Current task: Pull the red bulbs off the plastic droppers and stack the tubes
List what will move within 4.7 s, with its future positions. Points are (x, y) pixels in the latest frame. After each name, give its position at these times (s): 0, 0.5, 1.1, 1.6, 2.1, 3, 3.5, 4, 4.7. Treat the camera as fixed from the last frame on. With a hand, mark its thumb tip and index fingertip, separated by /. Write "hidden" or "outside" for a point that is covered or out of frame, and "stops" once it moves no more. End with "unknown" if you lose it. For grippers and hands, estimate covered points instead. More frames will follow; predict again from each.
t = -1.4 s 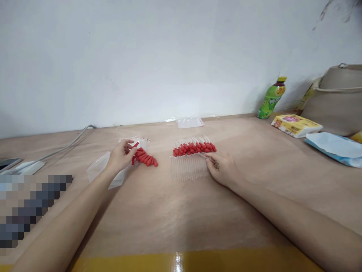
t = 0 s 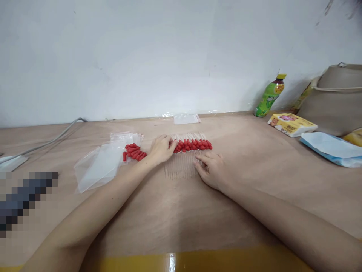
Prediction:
red rubber bulb: hidden (170, 165) (175, 171) (178, 175) (177, 177) (139, 143) (130, 147) (130, 147) hidden
clear dropper tube: hidden (185, 164) (188, 170) (187, 175) (187, 177) (209, 151) (206, 158) hidden hidden
left hand: (177, 141)/(172, 146) (166, 167)/(167, 165) (178, 175)/(179, 168) (179, 177)/(180, 175) (178, 180)/(179, 179) (139, 145)/(145, 141) (136, 146)/(137, 142) (138, 145)/(138, 146) (174, 151)/(172, 147)
right hand: (196, 162)/(195, 161) (193, 168)/(192, 150) (189, 173)/(186, 170) (188, 177)/(184, 177) (191, 180)/(186, 179) (211, 155)/(207, 150) (211, 161)/(203, 156) (206, 158)/(203, 156) (206, 156)/(204, 159)

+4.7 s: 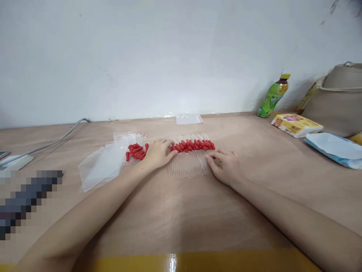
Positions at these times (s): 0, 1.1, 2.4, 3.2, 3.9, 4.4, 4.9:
red rubber bulb: (172, 147) (179, 168) (181, 176) (143, 143) (140, 148) hidden hidden
clear dropper tube: hidden (193, 168) (190, 176) (207, 153) hidden hidden hidden
left hand: (176, 151)/(175, 147) (173, 173)/(180, 169) (181, 179)/(183, 178) (143, 146)/(145, 137) (148, 145)/(146, 147) (174, 144)/(167, 150) (166, 146)/(164, 149)
right hand: (209, 156)/(207, 159) (196, 171)/(192, 166) (194, 179)/(188, 177) (210, 158)/(206, 157) (200, 166)/(201, 160) (208, 154)/(206, 155) (207, 155)/(206, 148)

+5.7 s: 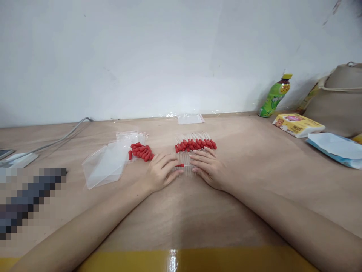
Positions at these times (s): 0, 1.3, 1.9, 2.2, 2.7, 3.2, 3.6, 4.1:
red rubber bulb: (180, 165) (182, 175) (145, 138) (140, 140) hidden hidden hidden hidden
clear dropper tube: (192, 165) (191, 176) (207, 152) (207, 155) hidden hidden hidden hidden
red rubber bulb: hidden hidden hidden hidden hidden hidden (169, 158) (180, 167)
clear dropper tube: hidden hidden hidden hidden hidden hidden (181, 148) (194, 168)
left hand: (182, 171)/(181, 165) (181, 177)/(184, 175) (145, 140)/(145, 136) (148, 140)/(144, 141) (176, 147)/(171, 145) (177, 142)/(172, 146) (165, 160)/(165, 160) (175, 169)/(178, 165)
right hand: (194, 169)/(189, 163) (201, 178)/(191, 173) (212, 156)/(206, 153) (211, 157)/(205, 155) (200, 168)/(201, 158) (207, 157)/(205, 157) (204, 162)/(202, 147) (198, 171)/(192, 164)

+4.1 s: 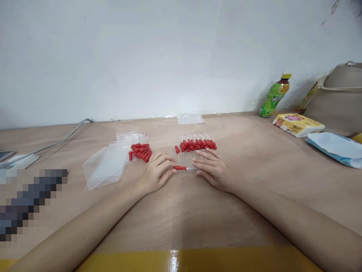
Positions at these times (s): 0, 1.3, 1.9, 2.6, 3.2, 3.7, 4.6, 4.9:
red rubber bulb: (180, 168) (183, 179) (160, 149) hidden hidden hidden hidden hidden
clear dropper tube: (194, 168) (193, 178) (204, 154) hidden hidden hidden hidden hidden
red rubber bulb: hidden hidden hidden hidden hidden (172, 155) (183, 172) (185, 174)
clear dropper tube: hidden hidden hidden hidden hidden (181, 146) (193, 171) (193, 173)
clear dropper with red bulb: (177, 149) (177, 149) (177, 149) (177, 149) (178, 149) (175, 148) (169, 147) (169, 147)
left hand: (175, 170)/(178, 165) (184, 180)/(186, 180) (159, 153)/(163, 150) (159, 142)/(159, 142) (177, 144)/(172, 148) (175, 151)/(173, 154) (185, 174)/(187, 169) (185, 175)/(188, 169)
right hand: (198, 172)/(192, 165) (198, 181)/(191, 178) (209, 158)/(203, 152) (202, 166)/(201, 157) (200, 171)/(198, 159) (207, 158)/(210, 141) (195, 173)/(190, 168) (195, 175)/(187, 169)

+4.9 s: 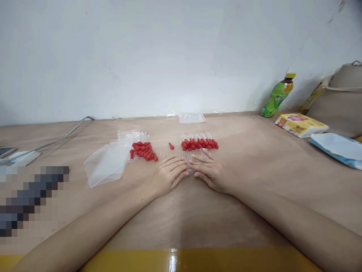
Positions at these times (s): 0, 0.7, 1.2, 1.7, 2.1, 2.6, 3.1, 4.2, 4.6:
red rubber bulb: (186, 173) (183, 177) (167, 151) (161, 149) (156, 148) stops
clear dropper tube: (195, 172) (194, 177) (200, 159) (200, 156) hidden hidden hidden hidden hidden
red rubber bulb: hidden hidden hidden hidden hidden (184, 141) (175, 137) (187, 173) hidden
clear dropper tube: hidden hidden hidden hidden hidden hidden (180, 129) (195, 173) (192, 174)
left hand: (186, 174)/(189, 168) (183, 177)/(185, 179) (163, 153)/(169, 150) (160, 141)/(157, 144) (173, 167)/(172, 163) (190, 144)/(188, 139) (175, 141)/(175, 142) (186, 175)/(189, 173) (176, 174)/(181, 173)
right hand: (196, 174)/(189, 168) (199, 180)/(192, 176) (207, 163)/(201, 158) (202, 159)/(197, 157) (193, 170)/(195, 160) (206, 156)/(205, 160) (208, 155)/(205, 150) (194, 177)/(187, 172) (203, 174)/(195, 170)

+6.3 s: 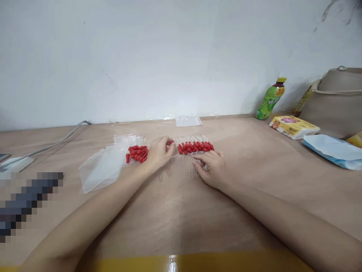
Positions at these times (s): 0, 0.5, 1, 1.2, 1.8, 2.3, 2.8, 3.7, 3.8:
red rubber bulb: (169, 144) (176, 170) (182, 175) (182, 176) (161, 156) (147, 143) (144, 141) hidden hidden
clear dropper tube: hidden (190, 170) (191, 174) (190, 176) (188, 177) (193, 158) hidden hidden hidden
clear dropper with red bulb: hidden hidden hidden hidden (179, 147) (179, 147) (179, 147) (174, 143) (172, 144)
left hand: (173, 145)/(174, 144) (169, 173)/(172, 171) (182, 179)/(186, 173) (182, 178)/(186, 174) (175, 178)/(179, 177) (150, 144)/(151, 140) (154, 142)/(149, 145) (173, 146)/(169, 149) (169, 150)/(166, 152)
right hand: (195, 162)/(193, 159) (190, 174)/(186, 162) (189, 178)/(183, 173) (188, 180)/(182, 173) (195, 178)/(188, 173) (196, 162)/(192, 161) (185, 175)/(186, 167) (193, 164)/(192, 160) (195, 164)/(193, 154)

